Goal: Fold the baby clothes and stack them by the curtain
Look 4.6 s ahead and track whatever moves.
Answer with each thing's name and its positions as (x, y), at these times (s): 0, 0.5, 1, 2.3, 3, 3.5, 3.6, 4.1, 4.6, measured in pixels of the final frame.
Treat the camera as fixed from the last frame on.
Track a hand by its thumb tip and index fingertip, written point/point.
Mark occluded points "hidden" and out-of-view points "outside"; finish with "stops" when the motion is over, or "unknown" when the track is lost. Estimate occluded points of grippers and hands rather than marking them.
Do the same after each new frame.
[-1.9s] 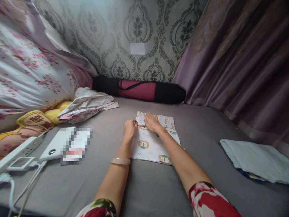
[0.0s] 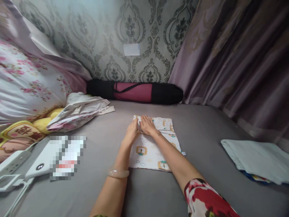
white baby garment with lion print: (152, 144) (151, 144) (153, 143) (154, 143) (155, 145) (156, 146) (156, 145) (156, 162) (156, 144)
left hand: (136, 129)/(139, 118) (140, 130)/(142, 125) (140, 130)/(142, 126) (138, 131)/(134, 125) (129, 160)/(128, 151) (123, 159)/(129, 153) (122, 158)/(128, 152) (114, 185)/(125, 178) (128, 136)/(127, 141)
right hand: (141, 122)/(141, 116) (149, 125)/(149, 119) (157, 125)/(158, 119) (183, 152)/(180, 144) (188, 172)/(179, 165) (191, 167)/(182, 162) (194, 167)/(184, 163) (207, 194)/(194, 190) (184, 140)/(182, 141)

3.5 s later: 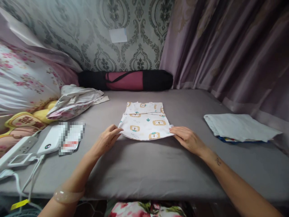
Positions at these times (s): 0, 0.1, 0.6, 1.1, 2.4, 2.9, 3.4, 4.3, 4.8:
white baby garment with lion print: (146, 122) (146, 121) (146, 133) (146, 122) (147, 118) (145, 118) stops
left hand: (119, 134)/(124, 130) (118, 134)/(123, 130) (111, 151)/(120, 147) (122, 116)/(121, 121) (130, 109)/(129, 108) (144, 116)/(143, 110) (144, 117)/(144, 112) (139, 115)/(137, 109) (135, 115)/(131, 111)
right hand: (175, 135)/(168, 133) (176, 134)/(169, 133) (184, 150)/(175, 149) (171, 116)/(169, 118) (164, 109)/(166, 109) (146, 116)/(145, 109) (146, 117)/(145, 111) (150, 115)/(150, 109) (152, 116)/(154, 109)

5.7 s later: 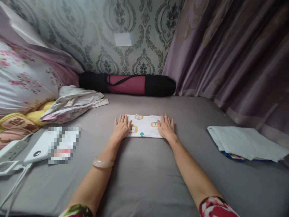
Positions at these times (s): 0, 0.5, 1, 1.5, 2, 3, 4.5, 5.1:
left hand: (131, 121)/(127, 116) (138, 124)/(135, 118) (146, 129)/(143, 121) (133, 122)/(134, 116) (129, 119)/(131, 115) (108, 114)/(115, 113) (133, 123)/(134, 119) (135, 121)/(134, 120)
right hand: (158, 120)/(162, 115) (152, 123)/(155, 117) (149, 124)/(150, 117) (140, 122)/(142, 116) (135, 122)/(137, 115) (121, 123)/(124, 117) (155, 122)/(157, 116) (160, 120)/(159, 117)

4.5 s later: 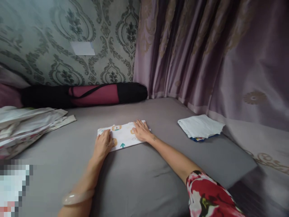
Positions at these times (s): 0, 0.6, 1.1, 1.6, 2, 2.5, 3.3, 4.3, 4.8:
white baby garment with lion print: (123, 134) (127, 134) (125, 134) (125, 130) (125, 127) (125, 133) (126, 133) stops
left hand: (110, 136)/(112, 131) (112, 132)/(111, 131) (109, 129)/(108, 128) (105, 123)/(102, 122) (98, 133)/(104, 133) (103, 141)/(108, 138) (110, 141)/(108, 134) (107, 141)/(105, 134) (106, 141)/(105, 135)
right hand: (134, 128)/(135, 122) (138, 124)/(137, 122) (137, 123)/(137, 121) (140, 118)/(139, 117) (149, 125)/(142, 125) (145, 131)/(140, 131) (131, 128)/(132, 122) (122, 131)/(125, 124) (116, 132)/(119, 124)

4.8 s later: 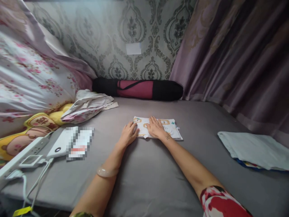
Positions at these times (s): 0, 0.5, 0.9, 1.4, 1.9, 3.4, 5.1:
white baby garment with lion print: (156, 128) (157, 128) (157, 129) (156, 129) (156, 128) (154, 128) (149, 129)
left hand: (138, 130)/(137, 125) (136, 127)/(136, 124) (130, 125)/(133, 123) (126, 124)/(127, 120) (146, 124)/(148, 119) (148, 124)/(147, 120) (139, 124)/(134, 129)
right hand: (147, 124)/(149, 119) (141, 124)/(143, 118) (136, 123)/(139, 118) (131, 124)/(133, 119) (150, 122)/(151, 116) (161, 125)/(163, 120) (172, 128)/(174, 126)

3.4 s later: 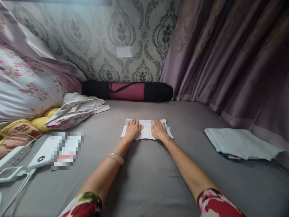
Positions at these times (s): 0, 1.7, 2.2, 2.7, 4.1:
white baby garment with lion print: (146, 129) (141, 131) (148, 127) (208, 130) (235, 140)
left hand: (140, 125)/(139, 122) (131, 126)/(126, 131) unknown
right hand: (153, 125)/(154, 120) (163, 128)/(166, 126) (167, 127)/(167, 125) (241, 138)/(237, 133) (267, 142)/(263, 138)

